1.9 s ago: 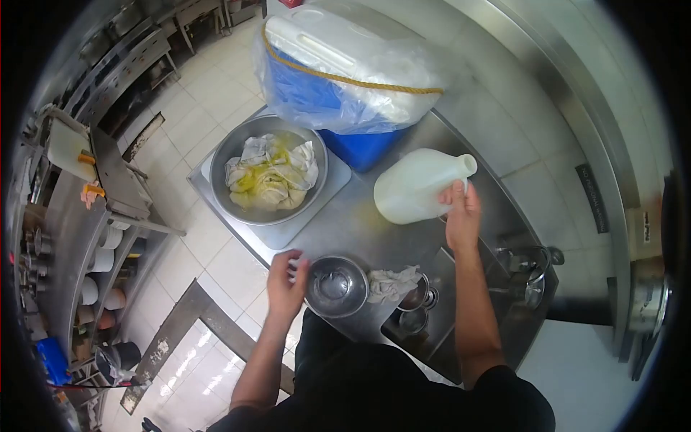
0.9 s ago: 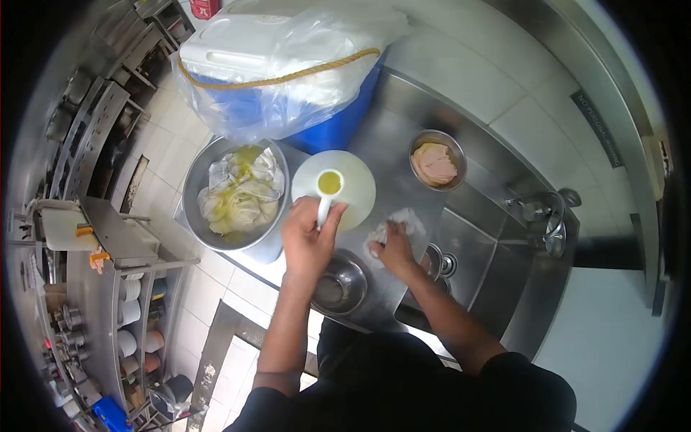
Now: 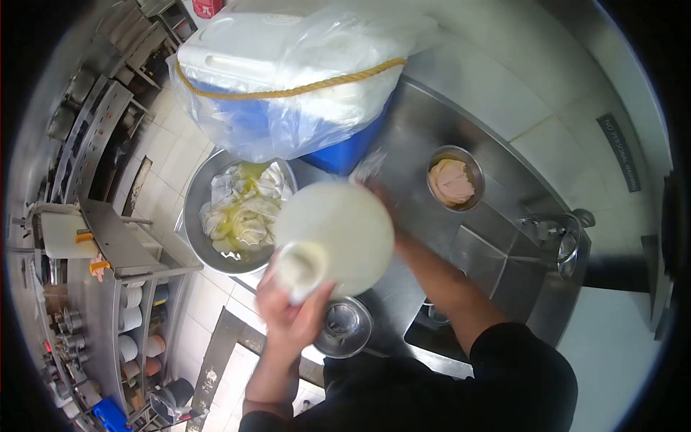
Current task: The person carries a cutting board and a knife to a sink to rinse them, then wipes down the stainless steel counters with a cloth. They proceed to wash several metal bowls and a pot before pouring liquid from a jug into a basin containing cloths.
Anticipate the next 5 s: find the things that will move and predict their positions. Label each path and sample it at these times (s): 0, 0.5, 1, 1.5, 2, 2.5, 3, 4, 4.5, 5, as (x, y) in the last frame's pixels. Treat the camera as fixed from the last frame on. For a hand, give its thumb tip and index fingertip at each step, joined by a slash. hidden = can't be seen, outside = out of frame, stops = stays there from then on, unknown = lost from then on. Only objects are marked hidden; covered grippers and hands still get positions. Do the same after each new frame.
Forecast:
white plastic jug: (333, 240) (408, 128) stops
white wiping cloth: (369, 168) (389, 219) (375, 212) (318, 261) (424, 313) (384, 282) (369, 324) (520, 389) (518, 383) (515, 377)
small steel bowl: (341, 326) (341, 326) (342, 331) (323, 353) (288, 417) (264, 392) (268, 368) (396, 296) (480, 260) (504, 263)
left hand: (330, 277)/(311, 265) (429, 125)/(415, 127) (320, 312)/(294, 301) (307, 364)/(296, 354) (283, 429)/(273, 421) (253, 402)/(247, 391) (253, 378)/(250, 363) (389, 312)/(385, 297) (482, 274)/(478, 261) (504, 268)/(504, 263)
right hand: (360, 208)/(362, 181) (396, 242)/(390, 222) (397, 219)/(396, 210) (322, 260)/(315, 251) (425, 304)/(420, 299) (384, 292)/(378, 278) (353, 331)/(352, 318) (513, 363)/(522, 356) (526, 252)/(537, 243) (527, 277)/(529, 267)

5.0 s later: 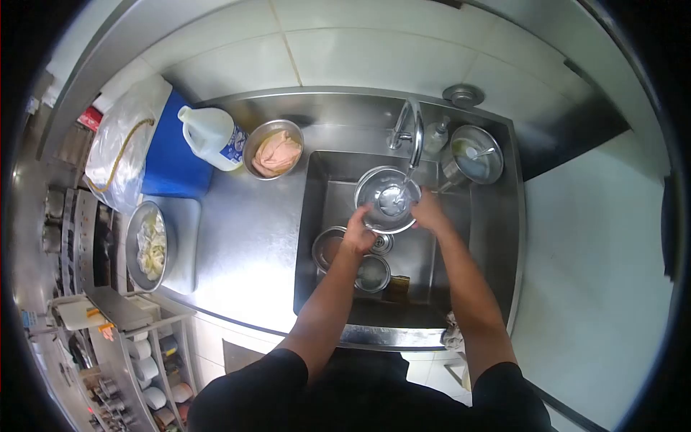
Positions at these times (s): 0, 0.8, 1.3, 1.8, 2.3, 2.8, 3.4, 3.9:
small steel bowl: (388, 200) (385, 204) (391, 217) (278, 264) (278, 260) (278, 260) hidden hidden
small steel bowl: (371, 273) (380, 234) (374, 240) (379, 251) (389, 213) (457, 229) (370, 244) (272, 272)
small steel bowl: hidden hidden hidden hidden (362, 200) (408, 202) (274, 269) hidden
left hand: (371, 205)/(378, 200) (360, 240)/(360, 240) (353, 268)/(357, 258) (366, 263)/(362, 247) (370, 224)/(368, 217) (394, 199)/(396, 186) (279, 296)/(279, 271) (271, 303)/(257, 279)
right hand: (410, 203)/(417, 190) (396, 189)/(403, 183) (401, 226)/(390, 200) (290, 285)/(266, 283) (404, 227)/(414, 216) (461, 255)/(480, 227) (386, 273)/(393, 240) (304, 294)/(282, 276)

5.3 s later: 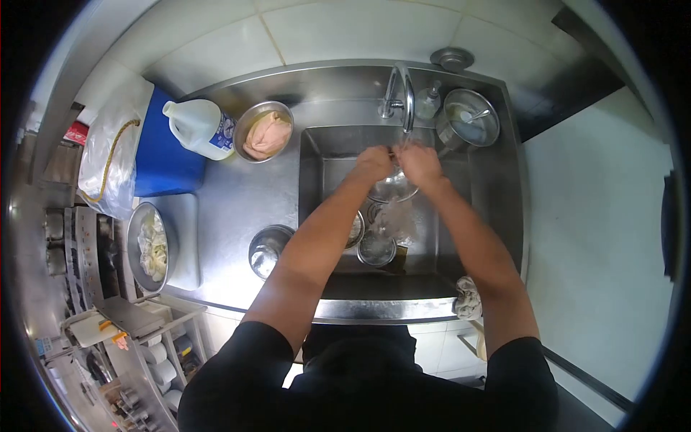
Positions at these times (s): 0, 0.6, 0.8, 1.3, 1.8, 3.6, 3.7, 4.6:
steel bowl with reddish residue: (393, 179) (395, 182) (391, 204) (270, 263) (264, 247) (280, 258) (282, 263) hidden
small steel bowl: (377, 247) (377, 247) (377, 247) (377, 244) (395, 178) (309, 242) (303, 240) (250, 265)
left hand: (394, 161)/(391, 150) (380, 176)/(378, 159) (367, 207)/(386, 183) (276, 292)/(271, 269) (292, 280)/(278, 258) (275, 250)/(257, 242) (269, 260)/(256, 246) (212, 268)/(228, 264)
right hand: (399, 159)/(400, 153) (414, 191)/(420, 183) (406, 223)/(412, 200) (393, 242)/(394, 234) (414, 183)/(419, 173) (314, 246)/(304, 244) (305, 249)/(297, 245) (261, 266)/(273, 251)

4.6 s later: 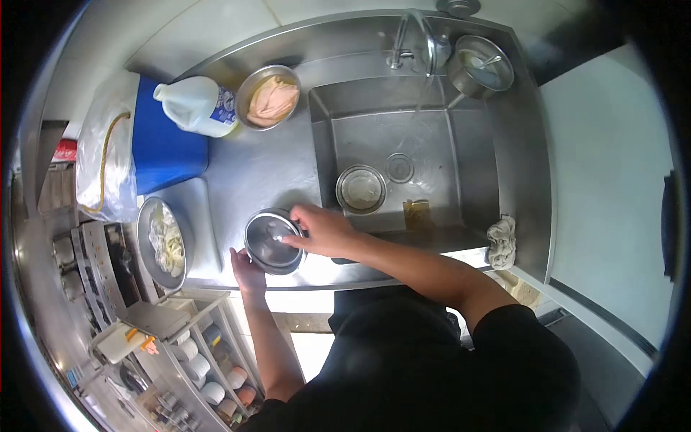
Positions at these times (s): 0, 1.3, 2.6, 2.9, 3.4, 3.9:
brownish scouring pad: (417, 215) (419, 227) (398, 216) (350, 302) (255, 397) (231, 401)
left hand: (234, 251)/(250, 243) (417, 227)/(423, 216) (405, 228)/(404, 224) (339, 305)/(341, 303) (252, 396)/(252, 391) (228, 400)/(230, 399)
right hand: (289, 237)/(299, 219) (401, 177)/(401, 175) (410, 219)/(408, 216) (351, 304)/(344, 295) (261, 398)/(254, 389) (241, 375)/(238, 369)

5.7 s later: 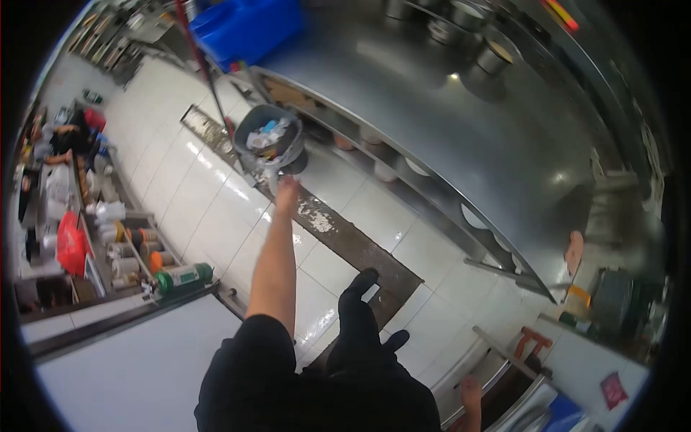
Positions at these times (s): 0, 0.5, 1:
left hand: (295, 180)/(294, 176) (405, 317)/(403, 309) (473, 362)/(474, 354)
right hand: (462, 381)/(466, 377) (438, 409)/(443, 406) outside

